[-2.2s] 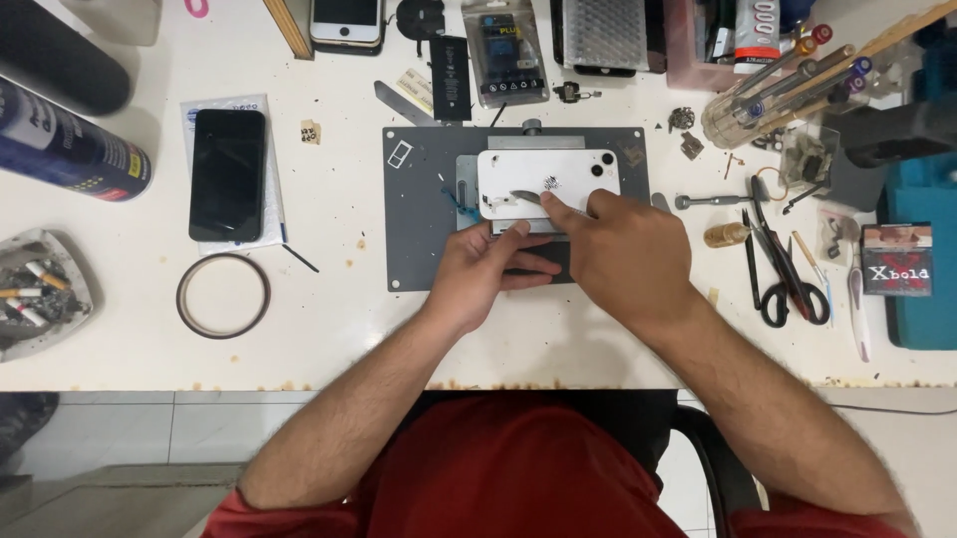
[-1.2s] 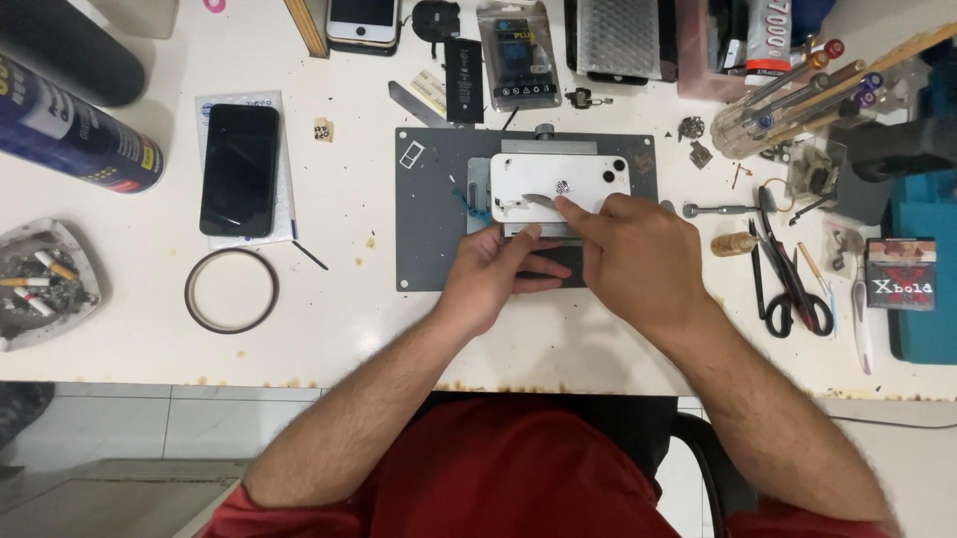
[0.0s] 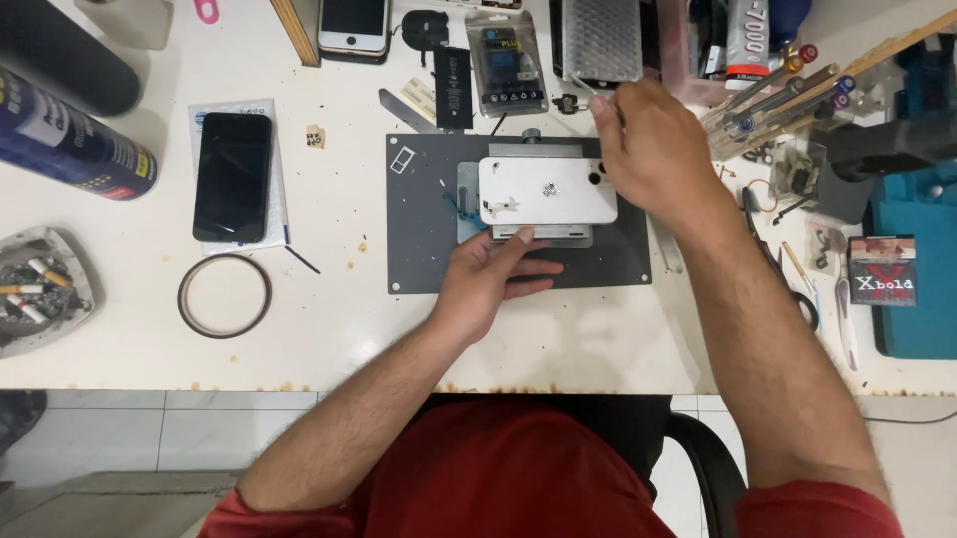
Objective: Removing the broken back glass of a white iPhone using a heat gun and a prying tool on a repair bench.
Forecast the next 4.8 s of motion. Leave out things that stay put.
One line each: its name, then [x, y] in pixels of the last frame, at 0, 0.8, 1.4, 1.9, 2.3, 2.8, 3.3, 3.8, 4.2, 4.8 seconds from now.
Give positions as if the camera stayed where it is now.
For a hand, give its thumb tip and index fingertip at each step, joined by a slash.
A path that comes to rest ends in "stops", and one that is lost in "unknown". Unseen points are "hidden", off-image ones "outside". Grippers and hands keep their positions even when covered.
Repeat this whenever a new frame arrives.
white iPhone clamped in metal holder: [546, 191] [543, 228] stops
metal craft knife: [600, 96] [614, 189] [565, 202] [557, 203] [556, 207] [551, 207] [553, 206] [549, 203] [548, 203] [547, 196]
left hand: [529, 230]/[537, 234] [507, 210]/[506, 224] [504, 218]/[486, 194] [502, 221]/[485, 187] [501, 224]/[488, 182] [501, 221]/[488, 177] [505, 221]/[487, 184] stops
right hand: [594, 109]/[616, 130] [592, 207]/[602, 240] [587, 221]/[585, 196] [585, 223]/[576, 214] [585, 233]/[570, 218] [580, 234]/[565, 222] [582, 235]/[569, 216] [577, 244]/[564, 219] [580, 237]/[565, 217] [583, 226]/[565, 212]

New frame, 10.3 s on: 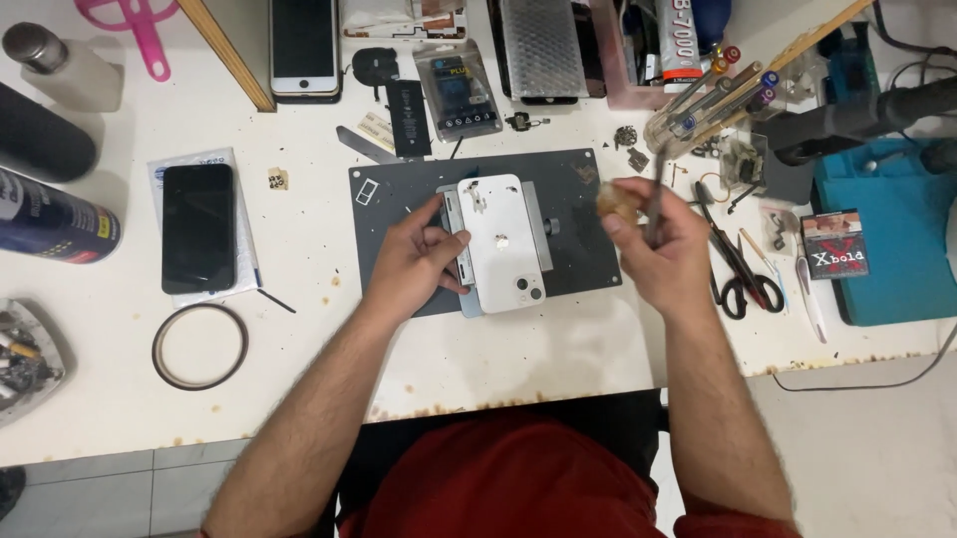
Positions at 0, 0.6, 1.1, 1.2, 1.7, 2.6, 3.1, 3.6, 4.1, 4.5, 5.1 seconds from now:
metal craft knife: [655, 202] [555, 181] [543, 181] [541, 182] [535, 179] [535, 180] [535, 178] [553, 179] [545, 178] [550, 178] [729, 211]
small amber dropper bottle: [616, 202] [533, 202] [525, 202] [525, 202] [521, 201] [521, 202] [520, 201] [530, 203] [524, 198] [525, 200] [680, 225]
right hand: [605, 216]/[617, 184] [526, 198]/[525, 191] [520, 203]/[523, 195] [519, 203]/[522, 196] [515, 192]/[520, 190] [516, 195]/[522, 191] [517, 192]/[524, 191] [526, 194]/[524, 192] [520, 191]/[521, 190] [525, 195]/[524, 190] [676, 238]/[688, 211]

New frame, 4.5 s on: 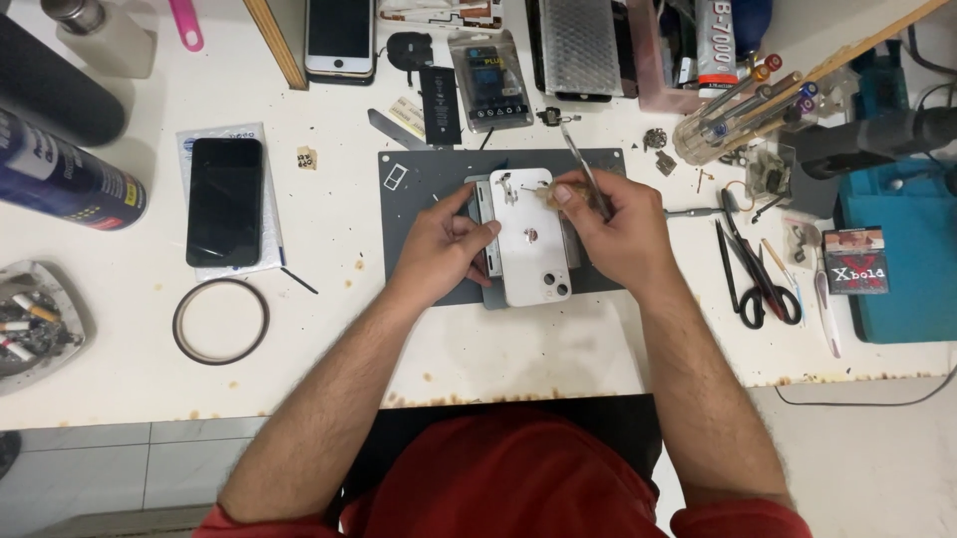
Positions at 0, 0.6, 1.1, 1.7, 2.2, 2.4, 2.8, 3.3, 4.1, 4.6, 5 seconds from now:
metal craft knife: [586, 173] [760, 218] [799, 235] [835, 288] [946, 449] outside outside [760, 294] [550, 205] stops
small amber dropper bottle: [559, 194] [708, 230] [700, 242] stops
left hand: [495, 227]/[476, 190] [494, 227]/[475, 193] [491, 229]/[470, 194] [497, 221]/[464, 180] [495, 224]/[473, 189] [495, 223]/[473, 189] [492, 223]/[471, 190] [498, 224]/[467, 182] [501, 227]/[493, 228] [498, 228]/[484, 219] [498, 228]/[485, 217]
right hand: [560, 188]/[559, 185] [703, 243]/[718, 217] [728, 248]/[765, 226] unknown

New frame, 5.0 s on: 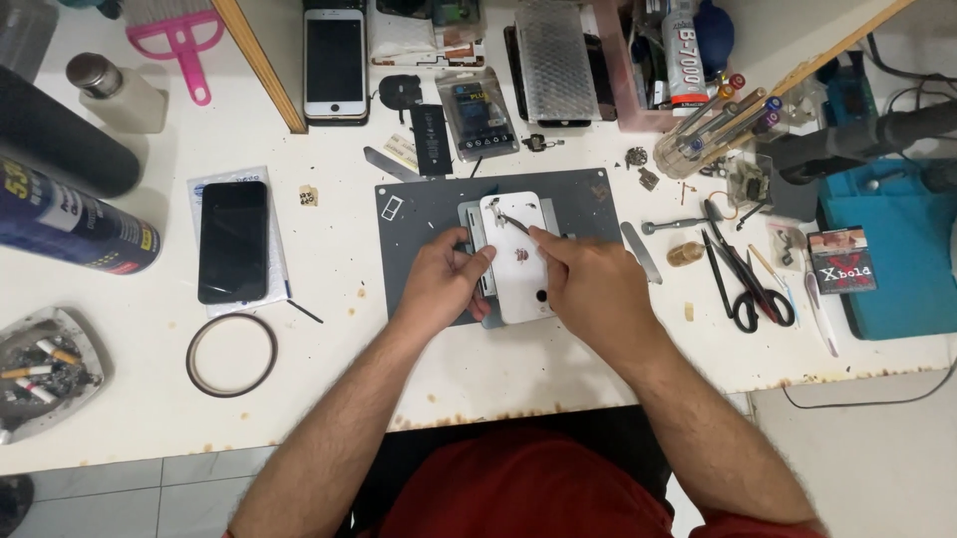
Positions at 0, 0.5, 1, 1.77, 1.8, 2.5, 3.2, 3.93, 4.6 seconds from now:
metal craft knife: [528, 230] [525, 226] [532, 230] [530, 231] [529, 230] [526, 235] [527, 238] [527, 230] [543, 216]
right hand: [555, 254]/[540, 239] [554, 261]/[537, 239] [556, 249]/[544, 238] [555, 253]/[542, 242] [555, 253]/[541, 242] [557, 263]/[540, 248] [559, 264]/[541, 248] [566, 248]/[545, 237] [552, 224]/[550, 218]

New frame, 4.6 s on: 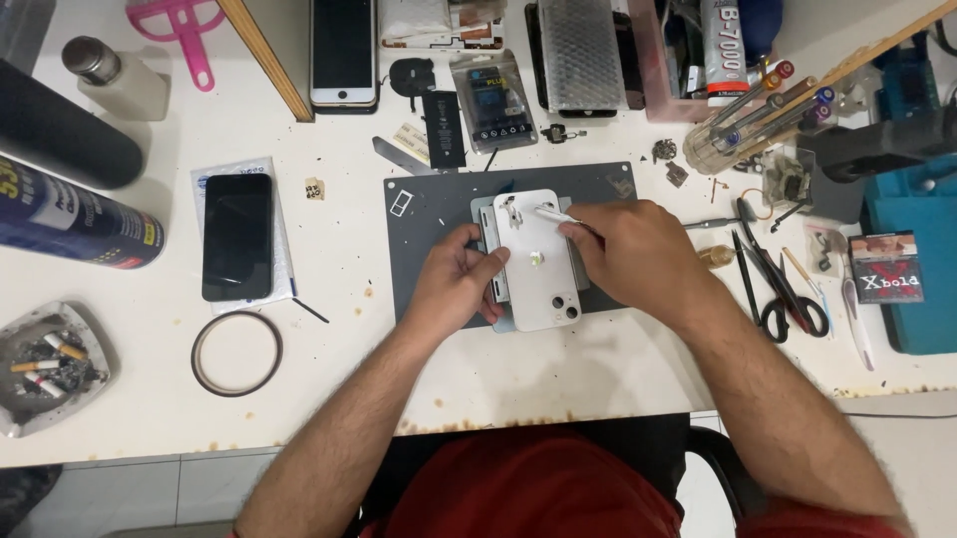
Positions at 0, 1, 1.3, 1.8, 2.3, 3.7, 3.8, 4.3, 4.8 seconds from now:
right hand: [572, 227]/[570, 220] [562, 231]/[583, 247] [560, 233]/[580, 252] [558, 235]/[582, 245] [560, 231]/[583, 240] [566, 226]/[573, 227] [567, 229]/[574, 228] [568, 228]/[575, 231] [568, 232]/[576, 244]

